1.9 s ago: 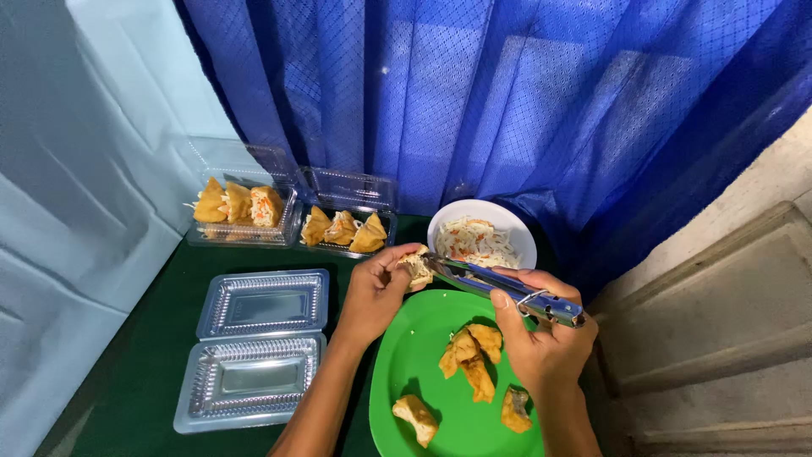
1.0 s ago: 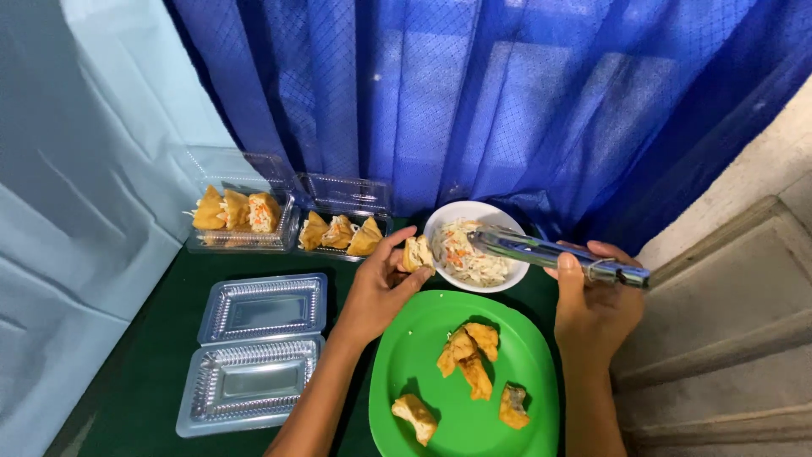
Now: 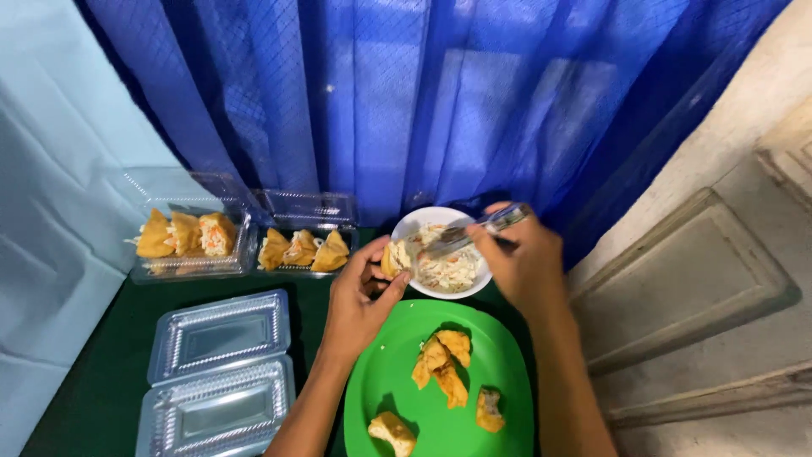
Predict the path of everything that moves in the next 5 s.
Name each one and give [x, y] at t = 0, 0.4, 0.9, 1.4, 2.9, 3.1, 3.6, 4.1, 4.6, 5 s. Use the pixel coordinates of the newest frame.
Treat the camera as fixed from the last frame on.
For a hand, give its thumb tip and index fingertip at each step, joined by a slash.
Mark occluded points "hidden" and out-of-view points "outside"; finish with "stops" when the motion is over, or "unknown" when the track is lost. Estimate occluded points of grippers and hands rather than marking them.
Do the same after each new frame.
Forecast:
metal tongs: [472, 234] [491, 244] [506, 246] [520, 241] [513, 243] [505, 246] [525, 244] [515, 245] [515, 244] [477, 270]
right hand: [467, 232]/[487, 216] [498, 239]/[510, 233] [503, 245]/[520, 237] [544, 231]/[545, 233] [526, 237]/[538, 232] [511, 242]/[531, 235] [537, 236]/[545, 234] [521, 239]/[534, 235] [549, 238]/[551, 237] [485, 280]/[504, 260]

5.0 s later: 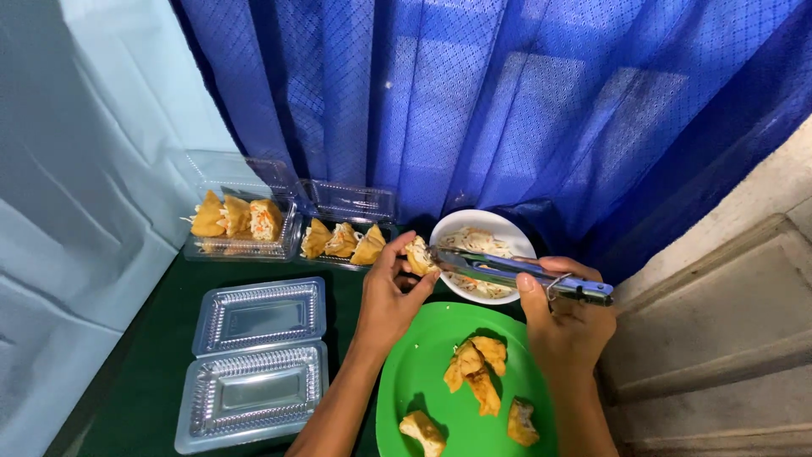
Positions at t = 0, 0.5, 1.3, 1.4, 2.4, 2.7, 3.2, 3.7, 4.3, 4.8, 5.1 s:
metal tongs: [518, 274] [528, 274] [534, 275] [528, 274] [524, 273] [537, 270] [546, 269] [535, 272] [536, 274] [543, 273] [546, 273]
right hand: [526, 285]/[548, 266] [538, 279]/[561, 261] [547, 278]/[571, 263] [539, 280]/[561, 263] [537, 279]/[554, 260] [557, 273]/[577, 259] [565, 269]/[585, 258] [549, 272]/[569, 257] [550, 274]/[571, 257] [556, 273]/[578, 256] [560, 274]/[584, 258]

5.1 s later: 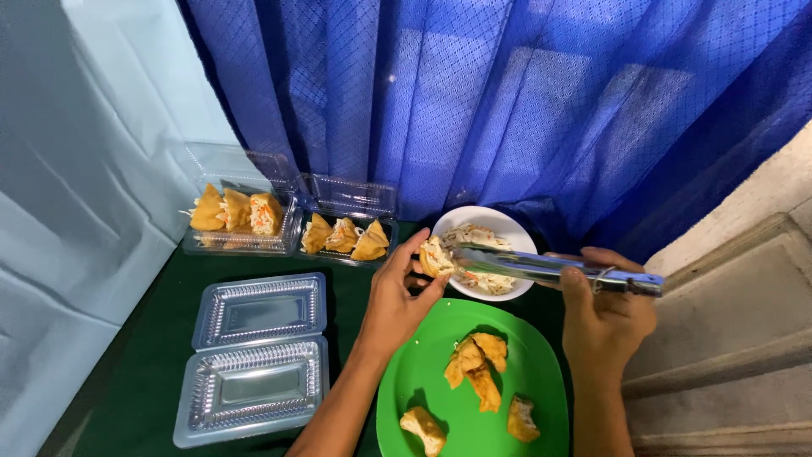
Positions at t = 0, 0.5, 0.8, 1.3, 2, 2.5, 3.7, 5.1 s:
metal tongs: [552, 270] [543, 272] [538, 271] [531, 273] [545, 274] [540, 273] [558, 274] [544, 272]
right hand: [566, 271]/[590, 255] [553, 272]/[577, 255] [551, 275]/[573, 256] [542, 280]/[565, 258] [556, 275]/[580, 256] [550, 280]/[577, 259] [574, 277]/[598, 256] [562, 275]/[585, 256]

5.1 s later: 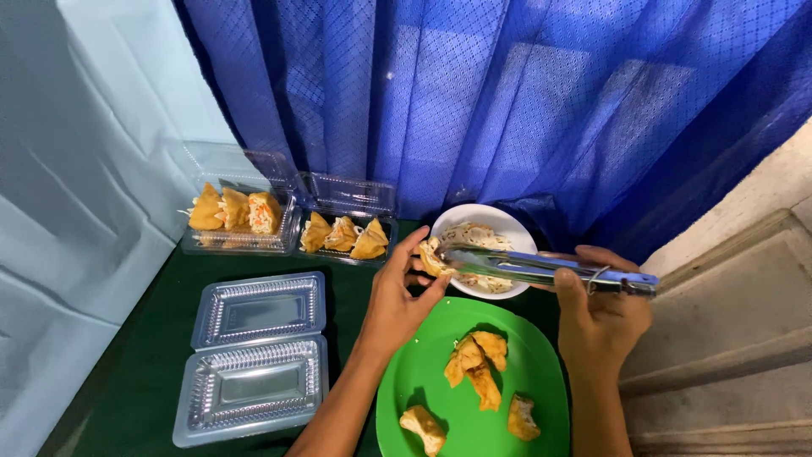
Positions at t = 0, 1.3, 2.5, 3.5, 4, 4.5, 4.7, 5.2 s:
metal tongs: [544, 270] [561, 253] [560, 252] [512, 258] [571, 248] [565, 251] [565, 250] [535, 257]
right hand: [563, 273]/[586, 254] [573, 250]/[593, 242] [561, 251]/[580, 244] [510, 265]/[520, 251] [591, 242]/[600, 240] [588, 244]/[591, 244] [599, 243]/[601, 247] [574, 249]/[572, 247]

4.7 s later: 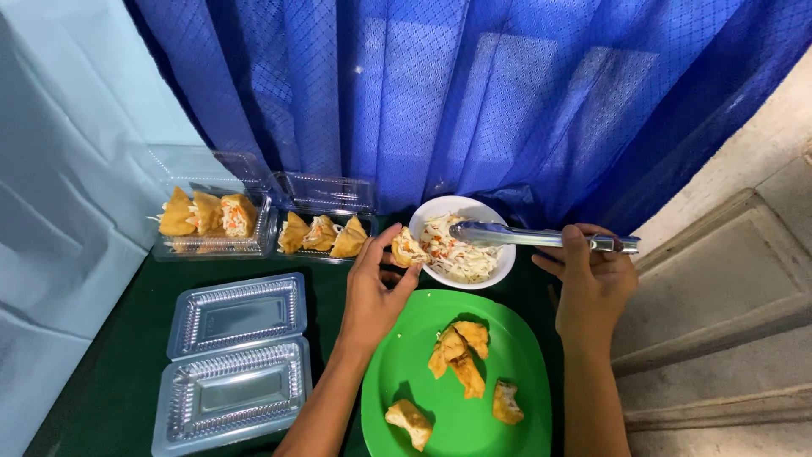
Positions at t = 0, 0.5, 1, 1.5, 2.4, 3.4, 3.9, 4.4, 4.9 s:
metal tongs: [542, 237] [513, 246] [518, 245] [529, 241] [500, 255] [495, 251] [528, 243] [507, 253] [530, 248]
right hand: [574, 230]/[576, 233] [549, 236]/[548, 234] [529, 237]/[545, 235] [562, 233]/[561, 233] [516, 255]/[528, 254] [495, 250]/[515, 241] [565, 237]/[564, 238] [531, 253]/[544, 240] [558, 243]/[564, 239]

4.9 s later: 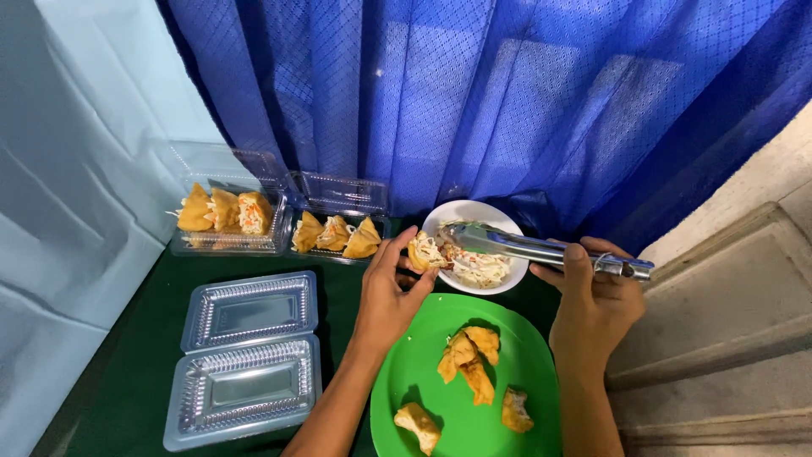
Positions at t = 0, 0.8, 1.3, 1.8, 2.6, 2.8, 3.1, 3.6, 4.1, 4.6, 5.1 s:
metal tongs: [546, 253] [532, 253] [527, 255] [539, 250] [530, 251] [527, 255] [534, 257] [525, 258] [519, 262] [528, 260] [528, 253]
right hand: [575, 248]/[580, 244] [565, 243]/[567, 241] [558, 246]/[562, 247] [579, 244]/[580, 245] [561, 244]/[566, 246] [554, 250]/[560, 250] [566, 254]/[571, 253] [550, 255]/[558, 253] [535, 257]/[547, 254] [554, 254]/[561, 253] [537, 249]/[555, 245]

